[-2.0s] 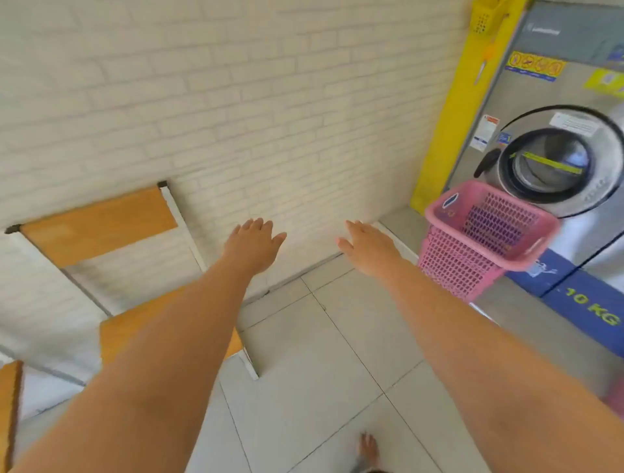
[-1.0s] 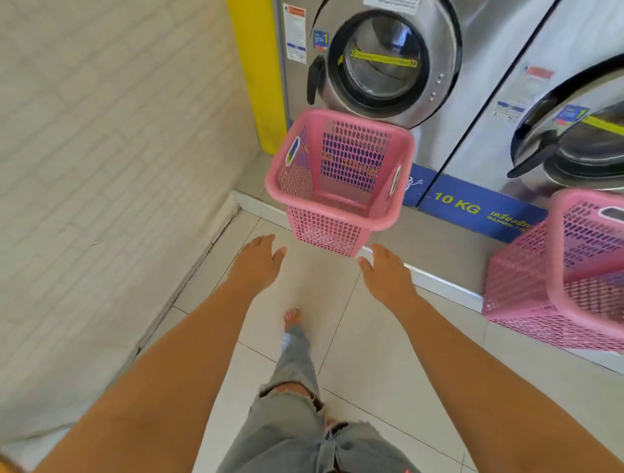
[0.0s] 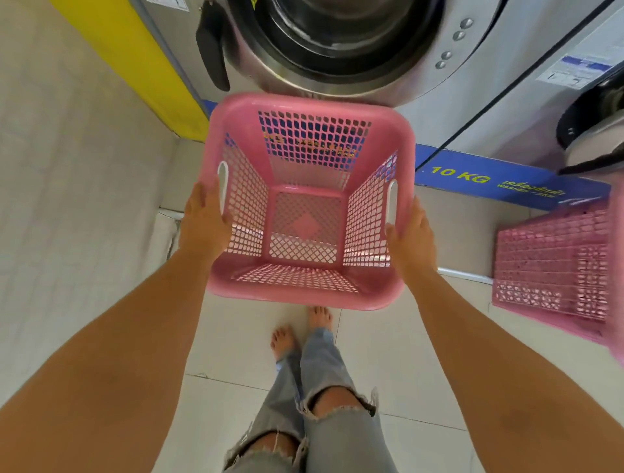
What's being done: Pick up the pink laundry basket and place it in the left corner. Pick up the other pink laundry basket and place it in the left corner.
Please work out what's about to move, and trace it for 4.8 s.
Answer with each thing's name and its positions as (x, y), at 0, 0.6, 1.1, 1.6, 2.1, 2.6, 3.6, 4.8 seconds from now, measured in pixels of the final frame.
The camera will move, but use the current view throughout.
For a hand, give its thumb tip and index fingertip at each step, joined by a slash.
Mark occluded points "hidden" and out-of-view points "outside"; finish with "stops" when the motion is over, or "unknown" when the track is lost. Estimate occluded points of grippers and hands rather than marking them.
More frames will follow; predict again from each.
pink square laundry basket: (308, 205) (305, 216) (272, 257) (212, 340) (178, 432) (173, 435) (177, 410) (142, 416)
left hand: (227, 213)/(211, 180) (212, 202)/(212, 171) (142, 294)/(134, 261) outside outside outside outside outside
right hand: (390, 226)/(417, 198) (394, 211)/(401, 176) (354, 238)/(349, 200) (225, 360)/(197, 329) outside outside outside/(85, 466) outside

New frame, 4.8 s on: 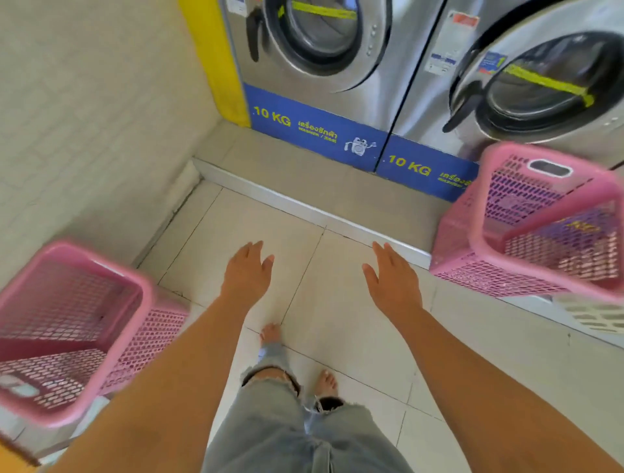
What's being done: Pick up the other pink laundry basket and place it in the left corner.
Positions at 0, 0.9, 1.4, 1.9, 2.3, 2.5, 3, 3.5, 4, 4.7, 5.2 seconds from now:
pink square laundry basket: (534, 224) (534, 224) (531, 224) (514, 230) (512, 234) (503, 240) (426, 257) (278, 283) (71, 287) outside (52, 320)
left hand: (269, 255)/(258, 242) (468, 199)/(459, 186) (506, 202)/(489, 185) (484, 199)/(488, 178) (483, 199)/(486, 180) (472, 204)/(474, 184) (377, 257)/(374, 227) (189, 386)/(161, 343) outside outside outside
right hand: (368, 264)/(378, 243) (561, 246)/(571, 241) (621, 240)/outside (610, 239)/(620, 218) (616, 244)/(620, 222) (616, 247)/(616, 222) (541, 243)/(535, 214) (380, 241)/(364, 208) (206, 210)/(162, 172) (34, 224)/outside (63, 252)/(33, 240)

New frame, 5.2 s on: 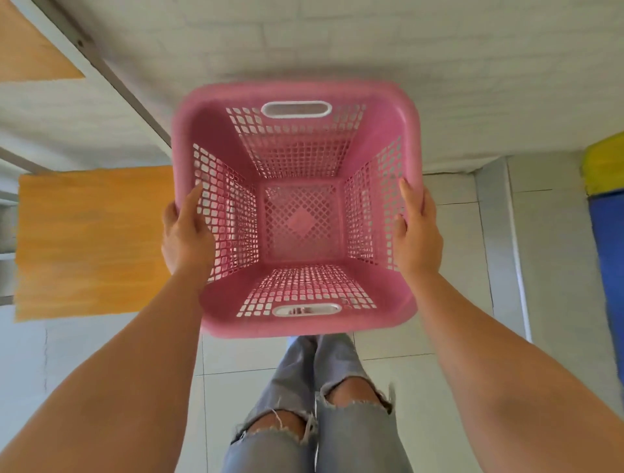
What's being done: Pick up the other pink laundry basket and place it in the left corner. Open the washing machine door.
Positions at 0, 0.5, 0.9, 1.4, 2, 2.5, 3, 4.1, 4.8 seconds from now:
left hand: (197, 221)/(200, 188) (225, 225)/(228, 194) (252, 238)/(234, 213) (322, 251)/(315, 220) (617, 451)/(610, 404) outside outside outside outside
right hand: (401, 217)/(402, 182) (374, 220)/(374, 191) (370, 244)/(378, 217) (448, 308)/(472, 280) outside outside outside outside outside

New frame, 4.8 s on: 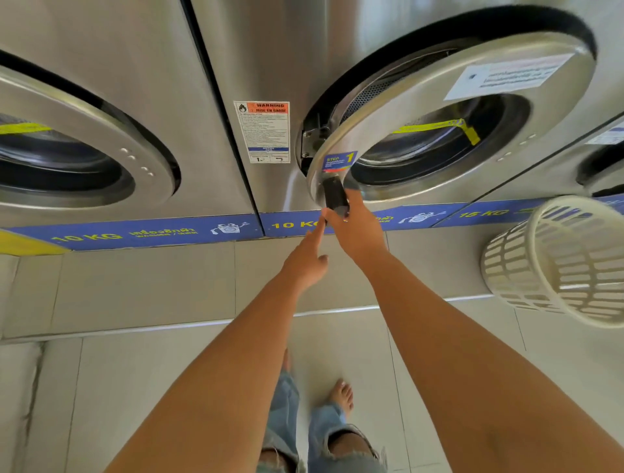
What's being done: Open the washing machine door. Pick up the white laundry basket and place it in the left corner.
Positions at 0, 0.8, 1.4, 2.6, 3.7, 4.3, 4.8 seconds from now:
round steel washing machine door: (444, 127) (438, 122) (443, 121) (363, 162) stops
white round laundry basket: (558, 260) (558, 260) (558, 260) (558, 260) (551, 259) (526, 262) (525, 289)
left hand: (325, 256)/(323, 215) (306, 231)/(311, 189) (312, 232)/(312, 192) (564, 365)/(540, 336) (586, 269)/(558, 257) (533, 261)/(518, 242) (545, 302)/(527, 280)
right hand: (327, 208)/(340, 199) (318, 186)/(330, 183) (325, 197)/(343, 184) outside outside outside outside

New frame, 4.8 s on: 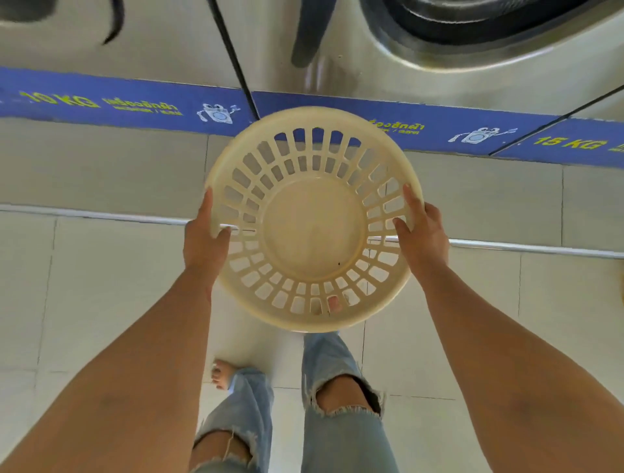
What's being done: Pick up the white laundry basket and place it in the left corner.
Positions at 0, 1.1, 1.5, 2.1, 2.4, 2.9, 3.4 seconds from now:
white round laundry basket: (313, 220) outside outside outside outside outside outside
left hand: (228, 219)/(207, 185) outside outside outside outside outside outside
right hand: (401, 218)/(410, 184) outside outside outside outside outside outside

